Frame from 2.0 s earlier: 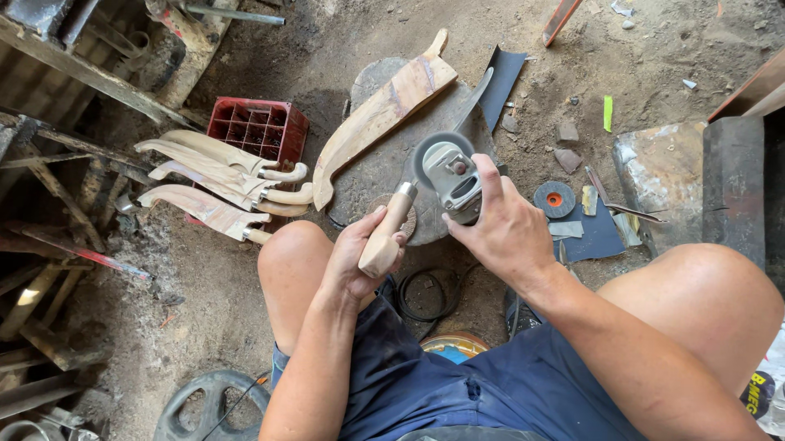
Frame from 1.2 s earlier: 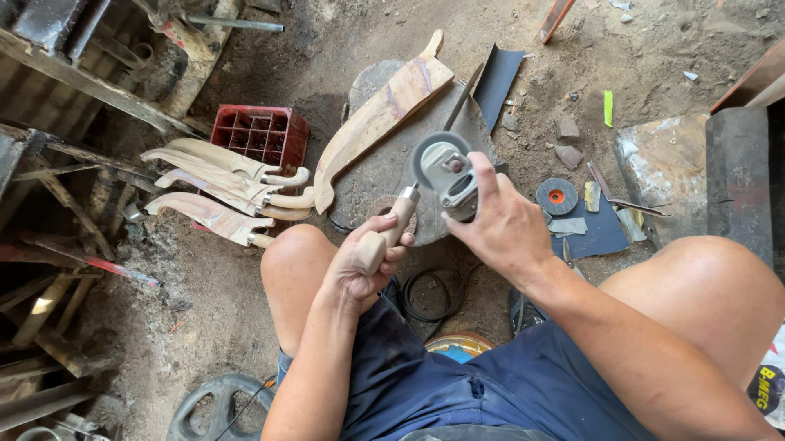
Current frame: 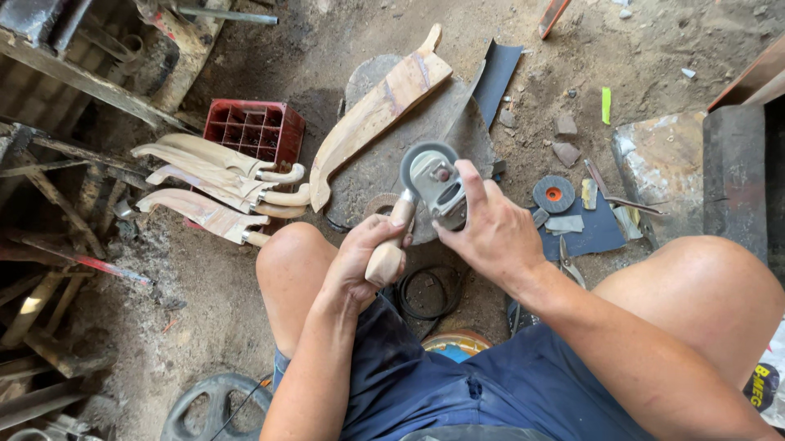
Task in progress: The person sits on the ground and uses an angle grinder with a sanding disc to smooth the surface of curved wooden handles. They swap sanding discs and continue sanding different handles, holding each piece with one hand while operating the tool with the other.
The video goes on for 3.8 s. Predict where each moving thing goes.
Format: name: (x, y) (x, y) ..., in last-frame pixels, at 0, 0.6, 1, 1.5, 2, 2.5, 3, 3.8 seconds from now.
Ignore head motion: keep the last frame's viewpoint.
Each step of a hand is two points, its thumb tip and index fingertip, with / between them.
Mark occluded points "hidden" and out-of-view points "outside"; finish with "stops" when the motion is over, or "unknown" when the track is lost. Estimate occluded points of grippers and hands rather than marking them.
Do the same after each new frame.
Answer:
blue and silver angle grinder: (444, 192) (450, 194) (451, 192) (460, 189) (467, 183) (511, 166) (516, 185) (459, 227)
bare steel knife with wooden handle: (408, 194) (411, 193) (412, 191) (419, 187) (432, 195) (462, 204) (434, 188) (416, 206)
thin gray sanding disc: (429, 169) (435, 172) (437, 167) (444, 165) (449, 156) (491, 139) (489, 151) (439, 202)
left hand: (398, 220)/(398, 225) (386, 212)/(405, 222) (385, 209)/(407, 221) (379, 204)/(406, 207) (397, 220)/(420, 221) (427, 238)/(447, 234) (434, 242)/(434, 232) (420, 262)/(404, 252)
right hand: (436, 229)/(460, 160) (443, 228)/(469, 159) (443, 229)/(470, 159) (449, 224)/(482, 155) (452, 218)/(486, 153) (486, 202)/(536, 132) (485, 217)/(535, 148) (449, 260)/(472, 195)

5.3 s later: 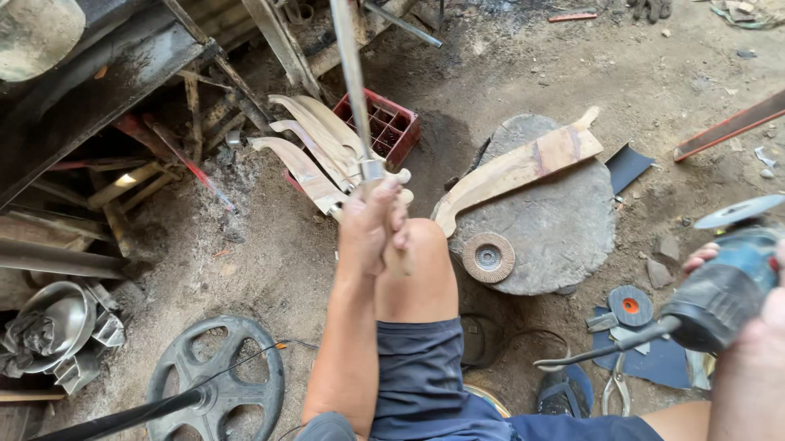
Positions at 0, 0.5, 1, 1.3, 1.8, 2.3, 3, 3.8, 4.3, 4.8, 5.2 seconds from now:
blue and silver angle grinder: (726, 284) outside outside outside outside (780, 306) (779, 297) (741, 284) (750, 288) (691, 293) (643, 313)
bare steel knife with wooden handle: (367, 149) (323, 173) (322, 173) (334, 183) (344, 178) stops
thin gray sanding disc: (738, 212) hidden hidden hidden outside outside outside outside outside (705, 208) (647, 239)
left hand: (397, 181)/(399, 193) (339, 174)/(339, 199) (361, 166)/(344, 182) (381, 188)/(337, 176) (703, 304)/(699, 265) (735, 369)/(703, 313) (614, 416)/(573, 378) (568, 418)/(545, 399) (453, 323)/(442, 322) (569, 219)/(562, 205) (628, 262)/(650, 219)

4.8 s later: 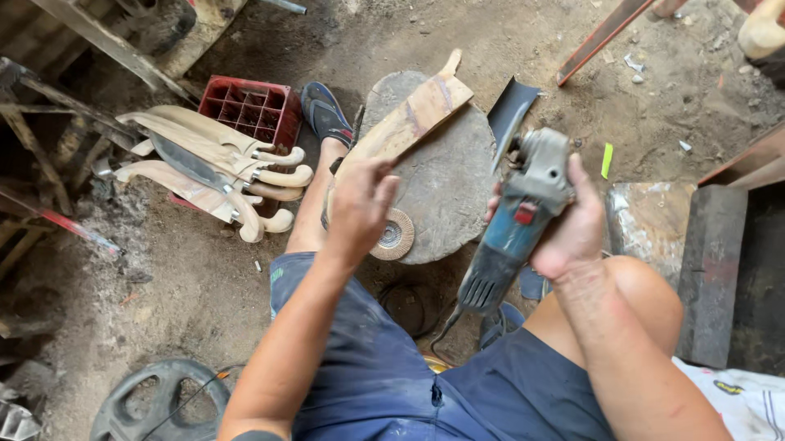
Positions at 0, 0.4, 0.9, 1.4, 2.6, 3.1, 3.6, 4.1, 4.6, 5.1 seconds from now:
blue and silver angle grinder: (515, 223) (486, 252) (474, 255) (470, 272) (490, 285) (469, 328) (481, 286) (479, 283) (485, 287) (498, 298)
thin gray sanding disc: (508, 137) (477, 180) (446, 189) (421, 238) (442, 235) (426, 284) (454, 217) (452, 220) (461, 221) (469, 236)
left hand: (391, 180)/(386, 166) (430, 214)/(463, 161) (413, 212)/(440, 158) (408, 199)/(436, 191) (442, 205)/(470, 203) (428, 241)/(426, 275) (433, 234)/(443, 220) (435, 224)/(443, 218) (431, 222)/(448, 221) (451, 223)/(464, 212)
right hand: (579, 158)/(516, 162) (535, 187)/(485, 192) (507, 189)/(462, 194) (478, 221)/(445, 233) (509, 225)/(470, 233) (477, 255)/(438, 283) (514, 216)/(460, 230) (515, 213)/(462, 230) (524, 218)/(469, 229) (536, 230)/(481, 238)

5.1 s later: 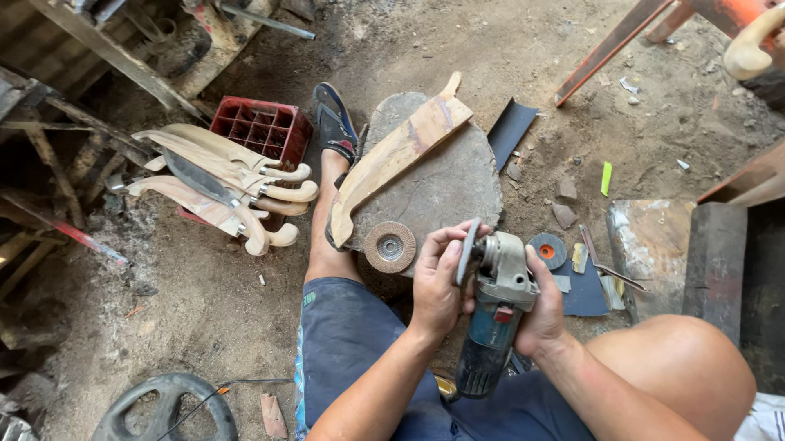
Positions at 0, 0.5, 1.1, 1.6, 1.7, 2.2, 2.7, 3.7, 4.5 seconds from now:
blue and silver angle grinder: (495, 314) (508, 323) (539, 322) (563, 325) (565, 323) (521, 331) (458, 345) (474, 354) (469, 356)
thin gray sanding disc: (467, 252) (480, 252) (520, 244) hidden hidden hidden (569, 293) stops
brown flap disc with blue backing: (390, 246) (390, 246) (390, 246) (390, 246) (385, 247) (406, 252) (473, 270) (478, 275) (476, 281)
small metal lock nut: hidden hidden (487, 270) hidden hidden hidden hidden (444, 253) (485, 288)
left hand: (448, 239)/(461, 229) (461, 239)/(474, 233) (483, 238)/(508, 245) (464, 259)/(461, 255) (422, 248)/(408, 228) (396, 240)/(398, 238) (454, 249)/(454, 252) (443, 258)/(457, 242) (475, 299)/(493, 283)
right hand: (532, 246)/(478, 254) (550, 258)/(496, 264) (597, 260)/(533, 256) (640, 278)/(570, 271) (645, 282)/(574, 273) (558, 278)/(509, 267) (482, 299)/(447, 303) (500, 304)/(462, 318) (492, 295)/(455, 320)

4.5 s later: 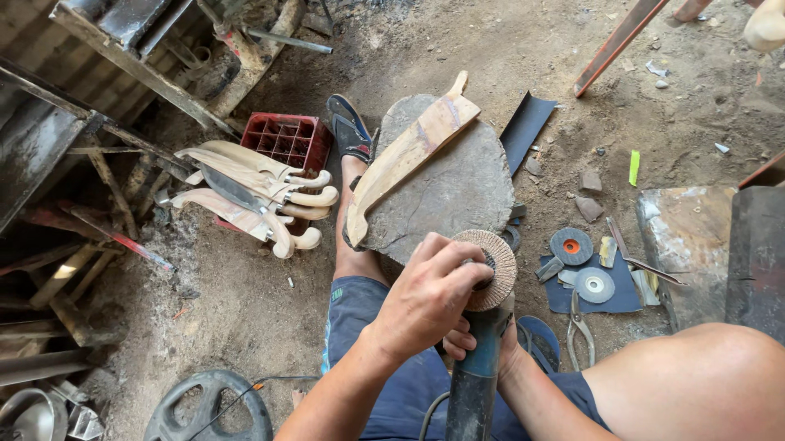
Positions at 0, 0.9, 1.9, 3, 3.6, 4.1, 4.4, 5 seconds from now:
blue and silver angle grinder: (478, 345) (473, 345) (464, 331) (495, 307) (572, 247) (513, 249) (499, 251) (501, 242)
large curved wooden sheath: (406, 153) (406, 153) (406, 153) (405, 154) (392, 188) (399, 259) (401, 259) (408, 261)
brown flap disc with blue backing: (481, 269) (468, 269) (438, 256) (474, 229) (535, 174) (481, 224) (467, 228) (468, 220)
small metal lock nut: (480, 272) (462, 268) (434, 256) hidden hidden hidden hidden hidden
left hand: (471, 284)/(486, 266) (450, 282)/(460, 258) (423, 256)/(427, 217) (368, 210)/(331, 194) (350, 255)/(344, 229) (354, 330)/(343, 293) (359, 332)/(346, 294) (372, 331)/(361, 291)
right hand: (501, 286)/(463, 310) (485, 285)/(452, 300) (488, 267)/(441, 278) (495, 288)/(492, 256) (557, 233)/(590, 185) (491, 275)/(527, 218) (477, 279)/(510, 222) (478, 268)/(513, 213)

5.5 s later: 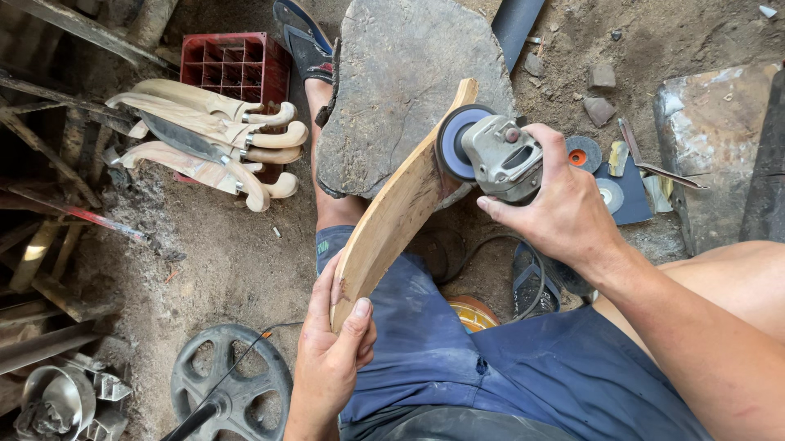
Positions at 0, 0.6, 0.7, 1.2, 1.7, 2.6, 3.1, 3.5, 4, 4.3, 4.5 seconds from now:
blue and silver angle grinder: (512, 165) (516, 156) (519, 151) (514, 156) (511, 161) (509, 169) (508, 175) (508, 182) (516, 187) (512, 195) (511, 198)
brown flap disc with blue backing: (469, 143) (473, 130) (478, 125) (473, 132) (471, 136) (472, 145) (470, 151) (470, 158) (478, 164) (476, 172) (475, 176)
left hand: (365, 305)/(347, 254) (366, 307)/(348, 256) (365, 307)/(347, 256) (366, 308)/(348, 256) (367, 308)/(350, 255) (362, 304)/(342, 255) (354, 302)/(342, 255) stops
right hand: (485, 202)/(527, 127) (486, 194)/(533, 119) (488, 189)/(538, 114) (485, 194)/(532, 119) (483, 199)/(529, 123) (483, 208)/(526, 132) (483, 212)/(527, 137) (484, 220)/(527, 143) (492, 225)/(533, 149) (490, 232)/(533, 157) (489, 236)/(532, 160)

